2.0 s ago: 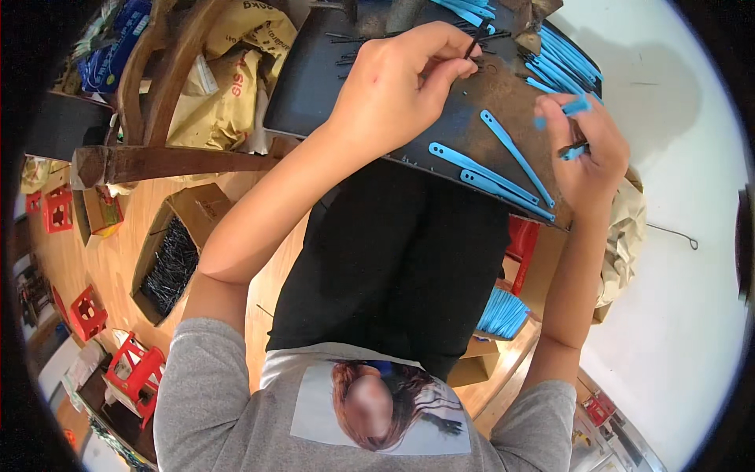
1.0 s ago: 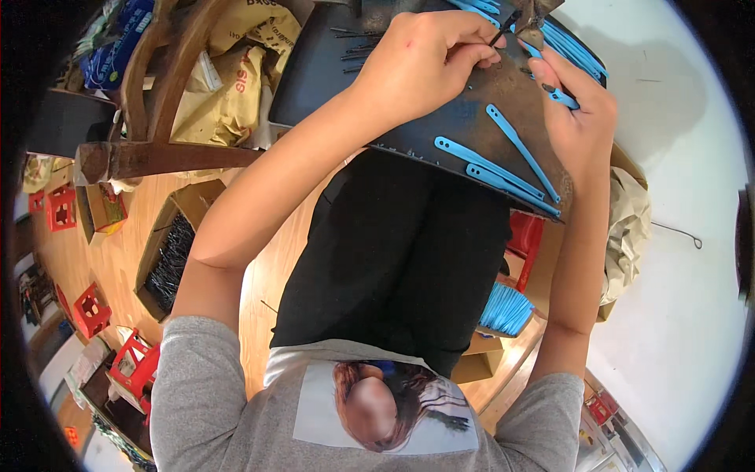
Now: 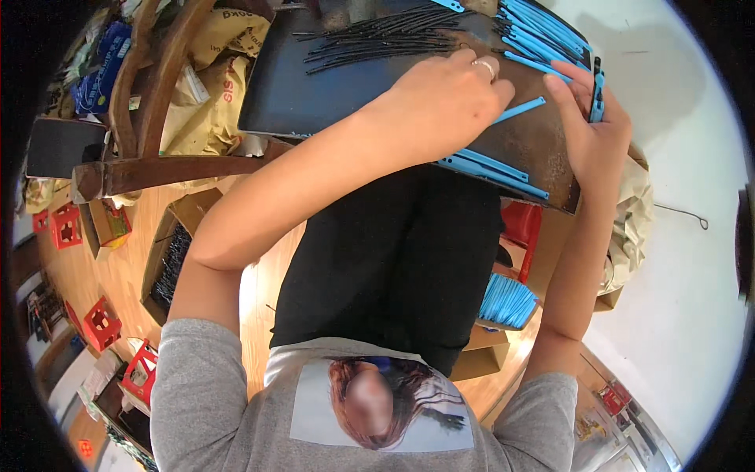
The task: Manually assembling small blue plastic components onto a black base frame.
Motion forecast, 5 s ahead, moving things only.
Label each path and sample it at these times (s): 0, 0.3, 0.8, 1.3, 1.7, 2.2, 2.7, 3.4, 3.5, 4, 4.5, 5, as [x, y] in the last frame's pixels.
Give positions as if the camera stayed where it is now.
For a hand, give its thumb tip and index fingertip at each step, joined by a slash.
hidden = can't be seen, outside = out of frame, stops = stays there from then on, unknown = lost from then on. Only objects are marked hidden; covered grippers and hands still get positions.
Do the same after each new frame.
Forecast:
bunch of blue strips with black rods: [597, 100] [601, 113] [609, 137] [574, 124] [533, 109] [534, 102] [538, 96] [548, 85] [546, 85] [542, 87] [549, 76] [545, 72]
blue plastic strip: [505, 114] [510, 112] [494, 80] [553, 101] [522, 77] [505, 58] [498, 49] [501, 37] [497, 35] [493, 39] [503, 37] [494, 27]
thin black rod: hidden hidden hidden hidden hidden [448, 28] [439, 50] [463, 34] [461, 34] [462, 31] [465, 28] [465, 22]
left hand: [490, 120]/[498, 103] [500, 128]/[499, 107] [474, 98]/[472, 96] [518, 129]/[543, 101] [391, 69]/[394, 55] [432, 44]/[434, 36] [433, 74]/[434, 57] [462, 67]/[462, 57] [462, 67]/[462, 57] [456, 60]/[458, 47] [456, 58]/[457, 49] [460, 53]/[462, 44]
right hand: [563, 83]/[564, 80] [559, 102]/[569, 113] [640, 104]/[606, 106] [574, 74]/[546, 80] [526, 104]/[523, 74] [515, 95]/[509, 51] [503, 82]/[507, 43] [510, 67]/[517, 45] [507, 63]/[516, 42] [518, 70]/[510, 38] [502, 51]/[516, 31] [509, 56]/[513, 33]

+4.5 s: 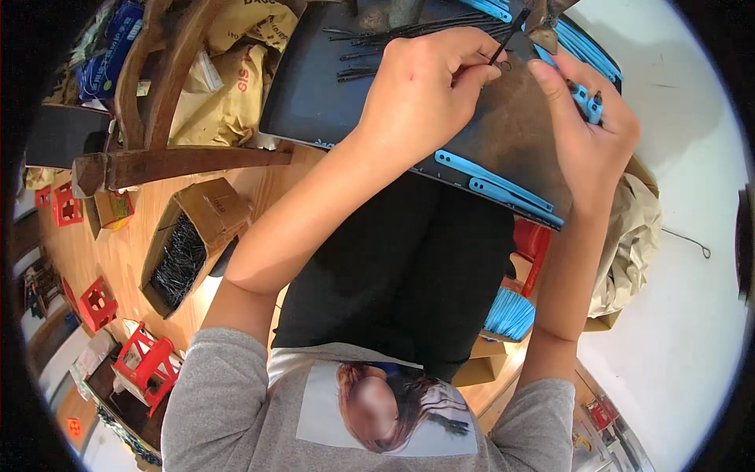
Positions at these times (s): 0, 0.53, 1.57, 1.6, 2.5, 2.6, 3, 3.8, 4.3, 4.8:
bunch of blue strips with black rods: [587, 105] [584, 100] [629, 160] [614, 156] [583, 215] [601, 240] [574, 278] [478, 233] [411, 333] [547, 248]
blue plastic strip: [493, 179] [493, 179] [493, 179] [493, 179] [529, 157] [584, 233] [557, 246] [467, 206] [491, 204] [528, 200]
thin black rod: hidden hidden hidden hidden hidden [533, 157] [470, 170] [398, 189] [392, 150] [380, 72]
left hand: [492, 75]/[493, 65] [496, 69]/[498, 60] [447, 84]/[455, 66] [434, 80]/[442, 63] [484, 120]/[493, 112] [494, 141]/[506, 133] [490, 187]/[496, 178] [402, 202]/[376, 208] [407, 353]/[390, 345] [389, 106]/[401, 125]
right hand: [542, 73]/[557, 52] [548, 79]/[554, 54] [598, 123]/[592, 114] [590, 133]/[585, 124] [551, 198]/[547, 164] [550, 217]/[554, 187] [602, 249]/[588, 215] [465, 238]/[488, 252] [413, 366]/[421, 359] [527, 240]/[531, 204]

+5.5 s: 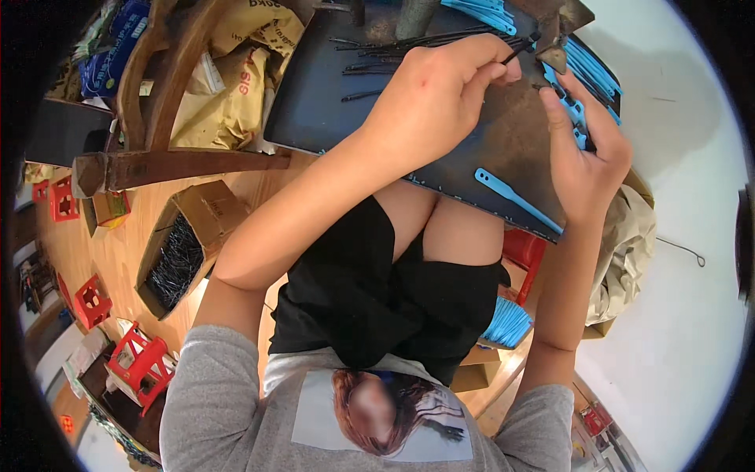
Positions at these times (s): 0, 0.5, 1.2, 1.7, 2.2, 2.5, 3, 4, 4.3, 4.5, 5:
bunch of blue strips with black rods: [577, 122] [586, 128] [594, 124] [591, 119] [622, 182] [619, 174] [544, 185] [535, 175] [545, 183] [640, 208] [633, 178]
blue plastic strip: [553, 80] [555, 78] [556, 77] [555, 75] [628, 143] hidden hidden hidden hidden hidden hidden
blue plastic strip: [519, 201] [519, 201] [519, 201] [519, 201] [519, 201] [519, 201] [519, 201] [514, 159] [527, 146] [563, 112] [618, 163]
thin black rod: [518, 50] [521, 55] [525, 52] [527, 50] [640, 121] hidden hidden hidden hidden hidden hidden
thin black rod: hidden hidden hidden hidden hidden hidden [432, 65] [480, 120] [482, 128] [476, 109] [507, 73]
left hand: [505, 72]/[517, 73] [511, 82]/[517, 80] [513, 87]/[518, 81] [522, 86]/[525, 81] [488, 158]/[491, 146] [425, 98]/[434, 84] [405, 81]/[421, 68] [491, 166]/[487, 134] [499, 158]/[489, 136] [494, 131]/[473, 117] [507, 105]/[500, 93]
right hand: [551, 100]/[562, 72] [553, 105]/[566, 80] [553, 105]/[568, 79] [554, 101]/[564, 77] [600, 141]/[597, 134] [607, 156]/[614, 144] [534, 212]/[538, 181] [529, 177]/[519, 154] [543, 158]/[553, 131] [652, 166]/[652, 154] [654, 146]/[633, 115]

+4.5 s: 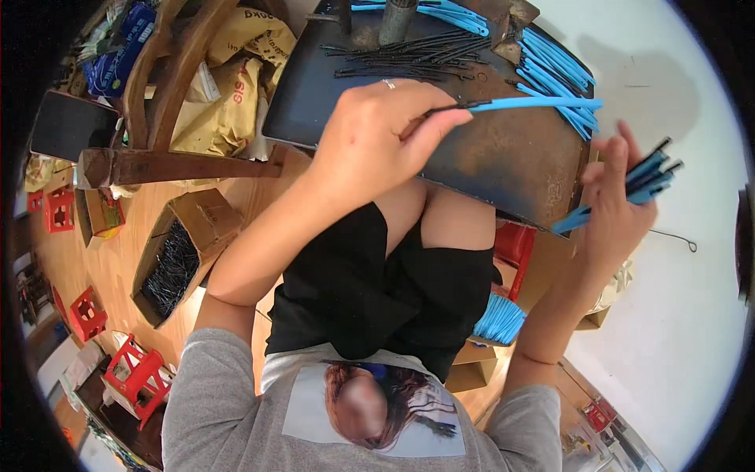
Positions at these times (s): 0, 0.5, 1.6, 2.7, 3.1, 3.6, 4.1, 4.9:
bunch of blue strips with black rods: [619, 191] [607, 162] [553, 117] [540, 123] [531, 121] [540, 88] [570, 118] [570, 118]
blue plastic strip: [531, 103] [587, 144] [522, 73] hidden hidden hidden hidden hidden
thin black rod: [454, 107] [480, 73] [496, 48] hidden hidden hidden hidden hidden
left hand: [471, 126]/[452, 114] [481, 101]/[475, 92] [495, 74]/[495, 70] [500, 113]/[495, 104] [453, 140]/[451, 127] [429, 115]/[426, 108] [381, 76]/[381, 68] [315, 12]/outside
right hand: [623, 146]/[625, 137] [621, 125]/[600, 101] [522, 96]/[533, 75] [511, 112]/[524, 95] [528, 139]/[535, 115] [529, 68]/[560, 31] [499, 333]/[512, 331] [476, 335]/[487, 344]

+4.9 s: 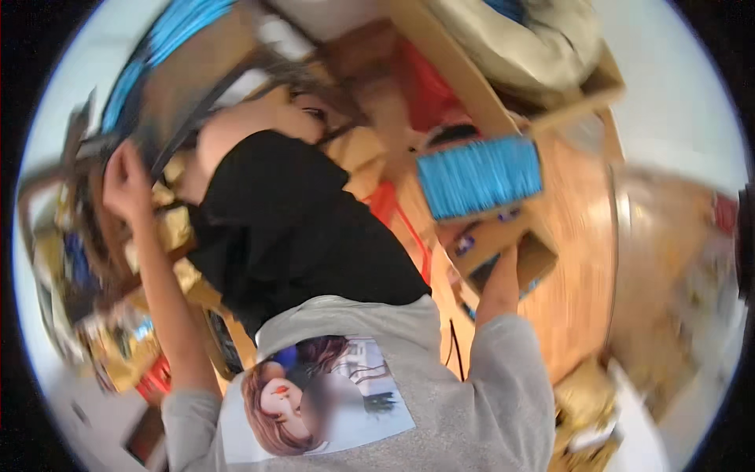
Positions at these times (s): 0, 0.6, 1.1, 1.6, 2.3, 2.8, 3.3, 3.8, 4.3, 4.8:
handful of blue plastic strips: hidden [498, 260] [524, 250] [596, 241] [203, 24] [228, 86] stops
blue plastic strip: hidden hidden hidden hidden hidden hidden hidden [217, 32] [205, 118] [195, 62]
thin black rod: hidden hidden hidden hidden hidden hidden hidden [151, 123] [160, 97] [150, 86]
left hand: [132, 160]/[127, 156] [154, 137]/[153, 131] [169, 132]/[172, 125] [176, 129]/[175, 125] [196, 132]/[188, 123] [197, 132]/[187, 120] [201, 130]/[194, 119] [177, 133]/[177, 129] [171, 110]/[185, 98] [162, 93]/[166, 84]
right hand: [517, 223]/[538, 223] [508, 238]/[522, 242] [539, 235]/[546, 250] [639, 225]/[627, 240] [216, 7]/outside [283, 100]/[249, 62] [300, 88]/[272, 81] [223, 24]/[221, 11] [202, 108]/[200, 103] [206, 64]/[196, 55]

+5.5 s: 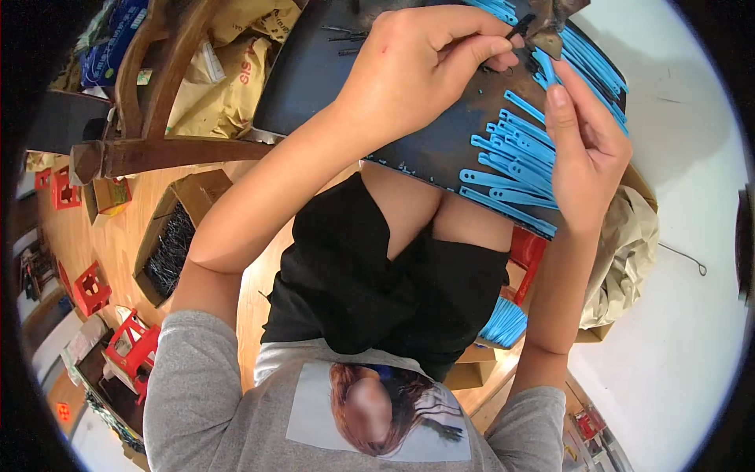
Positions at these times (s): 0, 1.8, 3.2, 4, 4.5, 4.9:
blue plastic strip: [549, 71] [548, 144] [475, 295] [569, 134] [588, 108] [590, 102]
blue plastic strip: hidden hidden [525, 142] [554, 98] [552, 60] [551, 51]
thin black rod: hidden hidden [513, 99] [499, 31] [529, 54] [522, 49]
left hand: [502, 21]/[499, 21] [410, 49]/[424, 38] [510, 143]/[510, 166] [497, 67]/[497, 57] [516, 86]/[518, 78] [519, 88]/[519, 76]
right hand: [557, 97]/[559, 65] [541, 159]/[549, 138] [470, 249]/[465, 226] [553, 119]/[555, 93] [557, 84]/[561, 68] [556, 74]/[557, 74]

